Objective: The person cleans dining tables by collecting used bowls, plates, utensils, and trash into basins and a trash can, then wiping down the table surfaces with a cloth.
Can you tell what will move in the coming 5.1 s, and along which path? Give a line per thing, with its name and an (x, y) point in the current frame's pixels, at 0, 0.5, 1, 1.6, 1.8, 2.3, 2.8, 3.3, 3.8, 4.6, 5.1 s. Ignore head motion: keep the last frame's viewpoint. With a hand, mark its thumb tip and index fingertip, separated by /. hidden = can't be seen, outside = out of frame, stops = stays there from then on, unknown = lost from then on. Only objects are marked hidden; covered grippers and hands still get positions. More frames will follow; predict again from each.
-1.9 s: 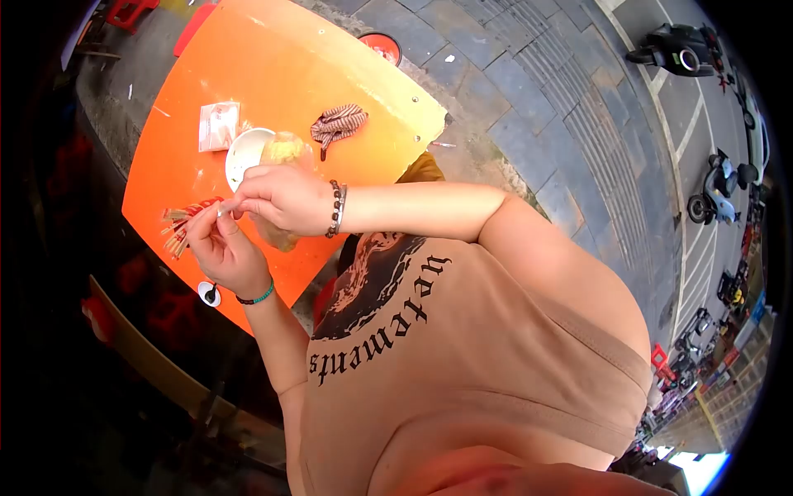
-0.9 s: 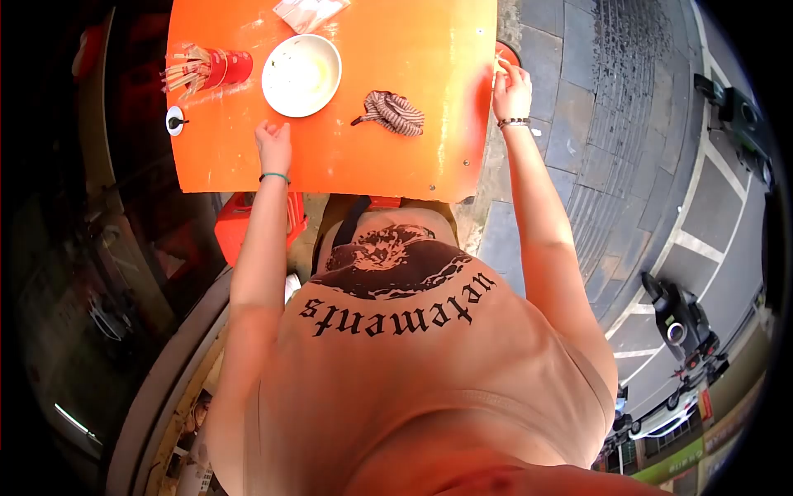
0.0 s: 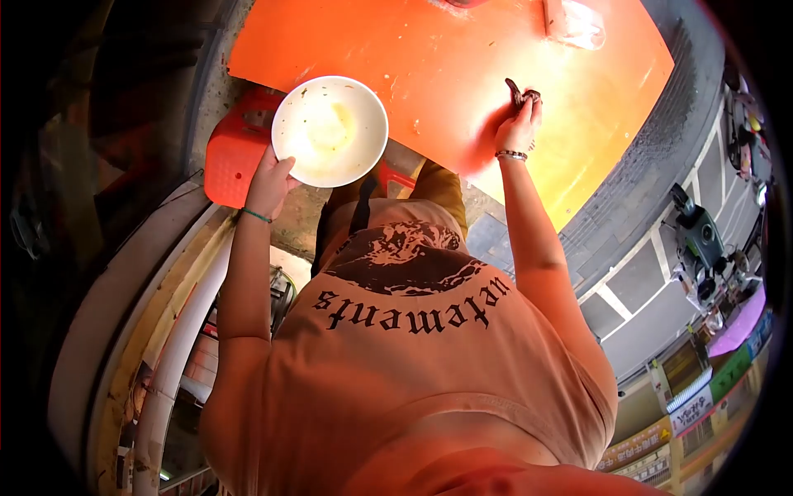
large empty white bowl: (330, 131) (349, 155) (385, 173) (369, 169) (378, 167) (348, 164) (297, 157) (222, 129) (201, 117) (272, 69) (326, 57)
striped cleaning cloth: (523, 98) (365, 49) (446, 111) (354, 158) (440, 138) (522, 84) (602, 153) (426, 1) (453, 15) (526, 122) (576, 202)
left hand: (295, 159)/(296, 137) (329, 176)/(328, 158) (366, 189)/(363, 173) (355, 181)/(355, 162) (352, 181)/(352, 163) (325, 188)/(320, 170) (286, 191)/(280, 176) (221, 164)/(218, 149) (200, 150)/(200, 135) (235, 108)/(239, 85) (263, 94)/(266, 67)
right hand: (519, 114)/(527, 95) (380, 58)/(368, 43) (464, 128)/(452, 118) (376, 165)/(361, 151) (458, 166)/(456, 142) (501, 107)/(513, 89) (593, 151)/(600, 144) (418, 32)/(422, 6) (419, 38)/(432, 16) (495, 138)/(509, 123) (556, 206)/(567, 197)

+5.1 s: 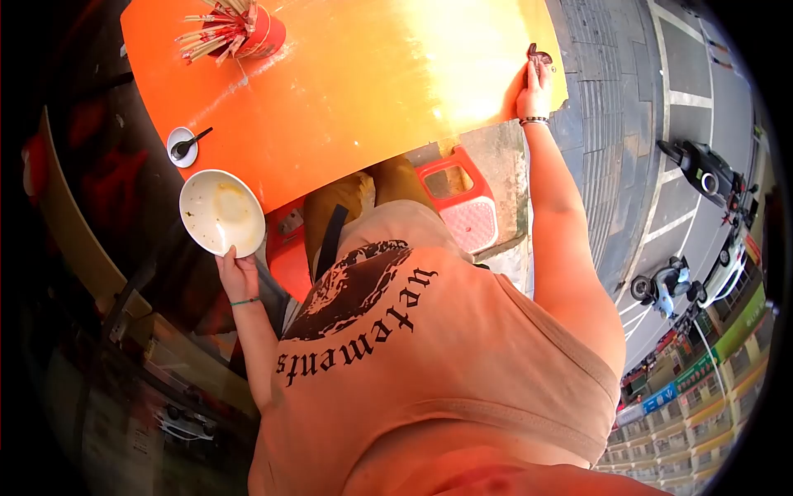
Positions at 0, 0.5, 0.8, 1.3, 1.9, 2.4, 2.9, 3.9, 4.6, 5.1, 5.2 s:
large empty white bowl: (222, 213) (184, 264) (159, 253) (108, 245) (60, 169) hidden hidden hidden hidden hidden hidden
striped cleaning cloth: (539, 56) (379, 86) (220, 164) (208, 163) (79, 125) hidden hidden hidden hidden hidden hidden
small white sauce dish: (182, 146) (182, 146) (182, 146) (179, 135) (65, 119) hidden hidden hidden hidden hidden hidden
metal spoon: (191, 141) (191, 141) (191, 141) (190, 135) (67, 110) hidden hidden hidden hidden hidden hidden
left hand: (233, 248)/(221, 231) (204, 289)/(194, 279) (174, 279)/(168, 270) (110, 266)/(109, 256) (58, 192)/(61, 180) unknown
right hand: (525, 79)/(524, 62) (392, 124)/(377, 97) (245, 179)/(226, 172) (200, 138)/(203, 146) (74, 111)/(78, 112) unknown

